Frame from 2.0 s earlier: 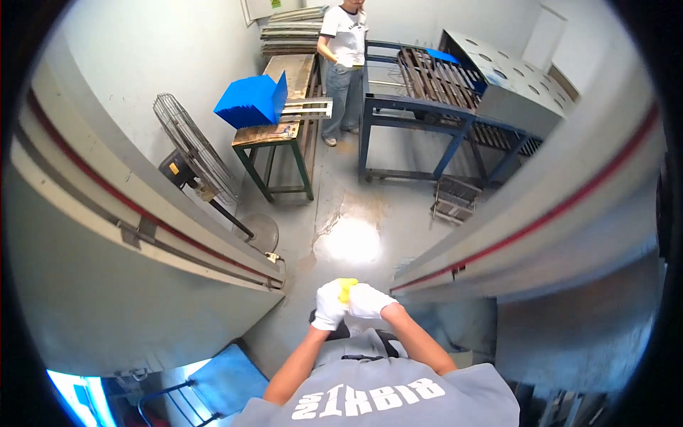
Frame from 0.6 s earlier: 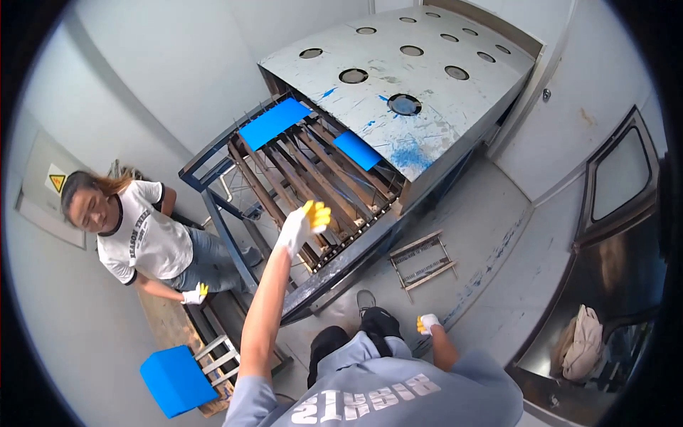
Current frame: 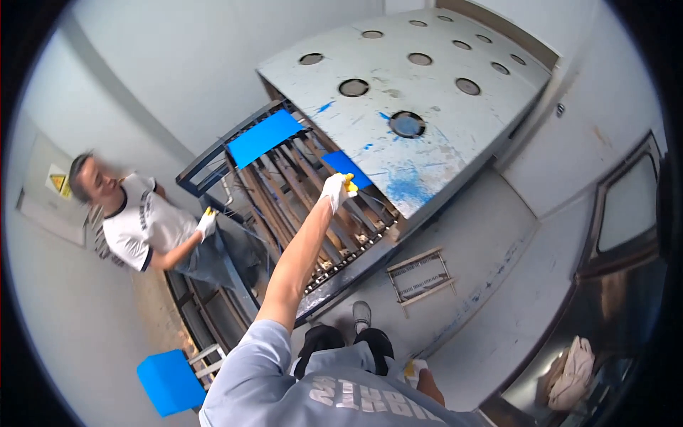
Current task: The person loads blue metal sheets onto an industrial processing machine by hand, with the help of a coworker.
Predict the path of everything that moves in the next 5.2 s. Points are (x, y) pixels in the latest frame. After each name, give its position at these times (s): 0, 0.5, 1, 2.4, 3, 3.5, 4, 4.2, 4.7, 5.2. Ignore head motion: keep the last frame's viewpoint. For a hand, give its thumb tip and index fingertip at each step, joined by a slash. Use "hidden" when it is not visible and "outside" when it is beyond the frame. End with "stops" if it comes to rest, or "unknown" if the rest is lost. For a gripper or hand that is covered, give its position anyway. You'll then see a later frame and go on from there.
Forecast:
blue metal sheet: (348, 169) (220, 305) (160, 383) hidden hidden hidden hidden hidden hidden hidden
left hand: (348, 177)/(351, 176) (232, 338)/(233, 332) (190, 399)/(190, 399) (282, 388)/(279, 387) (267, 374)/(271, 374) (278, 365)/(279, 367) (285, 381)/(286, 384) (233, 352)/(241, 351) (284, 216)/(295, 220) (390, 147)/(397, 145)
right hand: (412, 353)/(410, 352) (394, 306)/(391, 309) (350, 309)/(348, 313) (352, 321)/(352, 324) (354, 315)/(359, 316) (364, 320)/(367, 321) (364, 320)/(368, 321) (369, 313)/(372, 314) (406, 306)/(407, 308) (416, 360)/(418, 362)

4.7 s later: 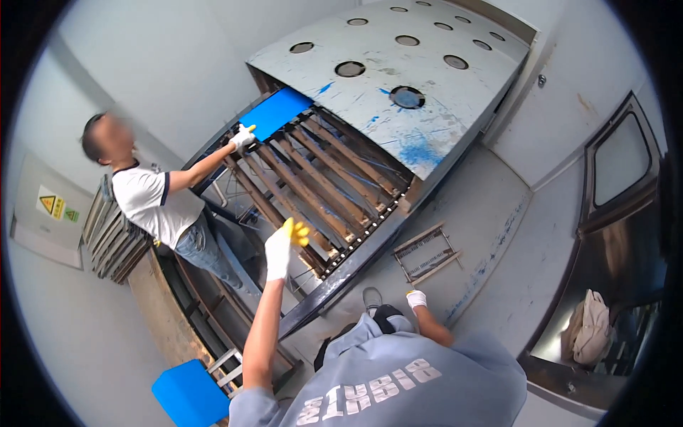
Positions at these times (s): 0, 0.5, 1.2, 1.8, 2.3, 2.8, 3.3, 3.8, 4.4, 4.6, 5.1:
blue metal sheet: hidden hidden (263, 230) (197, 371) (175, 383) (191, 383) (193, 386) (194, 378) stops
left hand: (289, 224)/(299, 227) (377, 147)/(383, 144) (271, 270)/(271, 262) (240, 388)/(238, 384) (212, 394)/(211, 393) (225, 392)/(226, 395) (227, 395)/(228, 400) (308, 380)/(311, 380) (284, 369)/(287, 367) (303, 351)/(304, 350) (292, 372)/(295, 375)
right hand: (409, 294)/(410, 296) (426, 344)/(428, 346) (404, 273)/(402, 275) (368, 294)/(367, 300) (355, 298)/(354, 304) (361, 301)/(359, 305) (364, 296)/(361, 301) (365, 305)/(365, 309) (361, 313)/(365, 312) stops

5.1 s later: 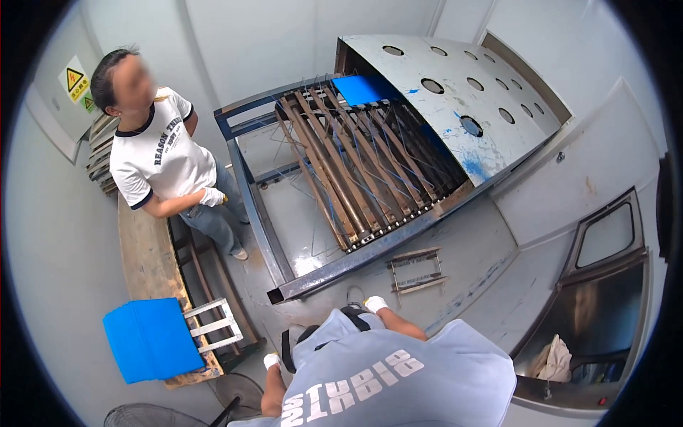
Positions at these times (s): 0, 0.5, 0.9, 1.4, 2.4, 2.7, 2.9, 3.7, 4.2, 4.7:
blue metal sheet: hidden (428, 141) (428, 141) (428, 141) (428, 141) (423, 142) (426, 139) (198, 304) (161, 342) (166, 346)
left hand: (275, 353)/(277, 356) (284, 341)/(283, 342) (288, 345)/(288, 346) (276, 340)/(275, 341) (410, 154)/(408, 154) (417, 153)/(414, 154) (411, 153)/(405, 155) (228, 335)/(227, 337) (186, 365)/(188, 370) (200, 374)/(203, 381)
right hand: (365, 304)/(367, 305) (363, 298)/(364, 300) (366, 299)/(368, 301) (366, 298)/(367, 300) (412, 306)/(411, 304) (412, 333)/(409, 336) (411, 331)/(408, 334) (389, 277)/(385, 279) (384, 292)/(380, 296) (378, 291)/(374, 294)

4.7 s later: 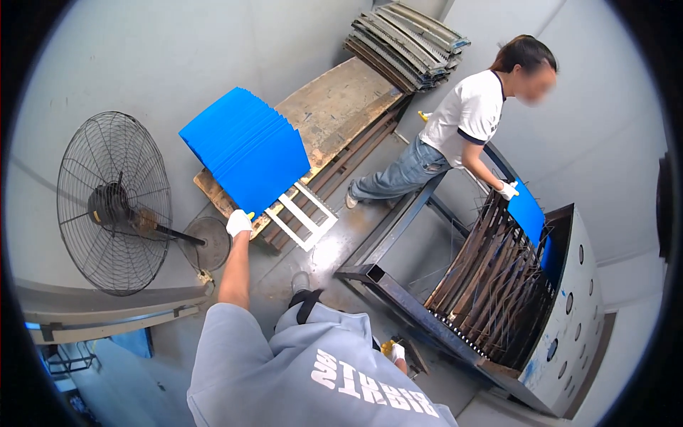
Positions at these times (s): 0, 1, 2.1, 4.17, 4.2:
left hand: (248, 215)/(241, 219) (298, 288)/(294, 288) (308, 293)/(304, 293) (475, 283)/(473, 282) (464, 279)/(463, 277)
right hand: (392, 344)/(388, 342) (392, 338)/(390, 339) (385, 342)/(382, 343) (402, 371)/(402, 370) (404, 369)/(404, 367)

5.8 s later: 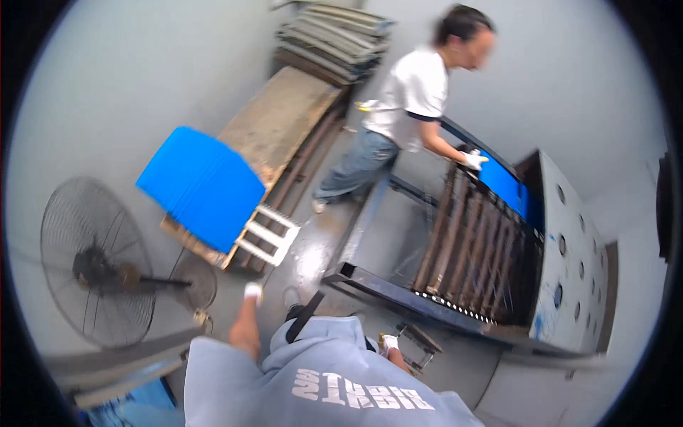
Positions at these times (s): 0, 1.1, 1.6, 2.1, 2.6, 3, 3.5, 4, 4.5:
left hand: (260, 276)/(257, 277) (312, 305)/(306, 306) (317, 316)/(313, 319) (314, 314)/(309, 314) (307, 313)/(303, 314) (322, 279)/(324, 283) (460, 263)/(458, 265) (519, 287)/(520, 288) (524, 288)/(523, 288)
right hand: (383, 335)/(378, 338) (390, 339)/(388, 342) (392, 341)/(390, 343) (389, 341)/(387, 343) (384, 339)/(382, 341) (386, 340)/(384, 340) (397, 351)/(394, 352) (393, 381)/(390, 383) (368, 393)/(364, 393)

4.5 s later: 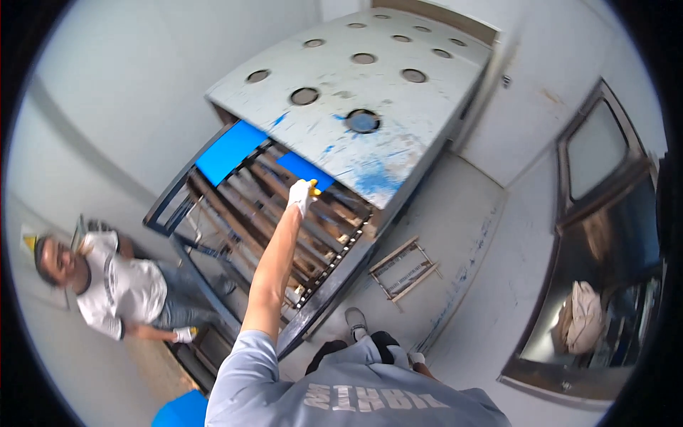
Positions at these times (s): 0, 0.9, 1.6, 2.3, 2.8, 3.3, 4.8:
blue metal sheet: (306, 171) (191, 420) (205, 420) (212, 417) hidden hidden hidden
left hand: (314, 182)/(313, 183) outside outside (301, 409)/(303, 410) (310, 387)/(312, 389) (308, 399)/(311, 400) (313, 394)/(313, 395)
right hand: (408, 356)/(409, 358) (340, 322)/(341, 324) (350, 329)/(350, 330) (351, 339)/(354, 336) (353, 338)/(356, 336) (350, 334)/(354, 333) (348, 339)/(351, 338)

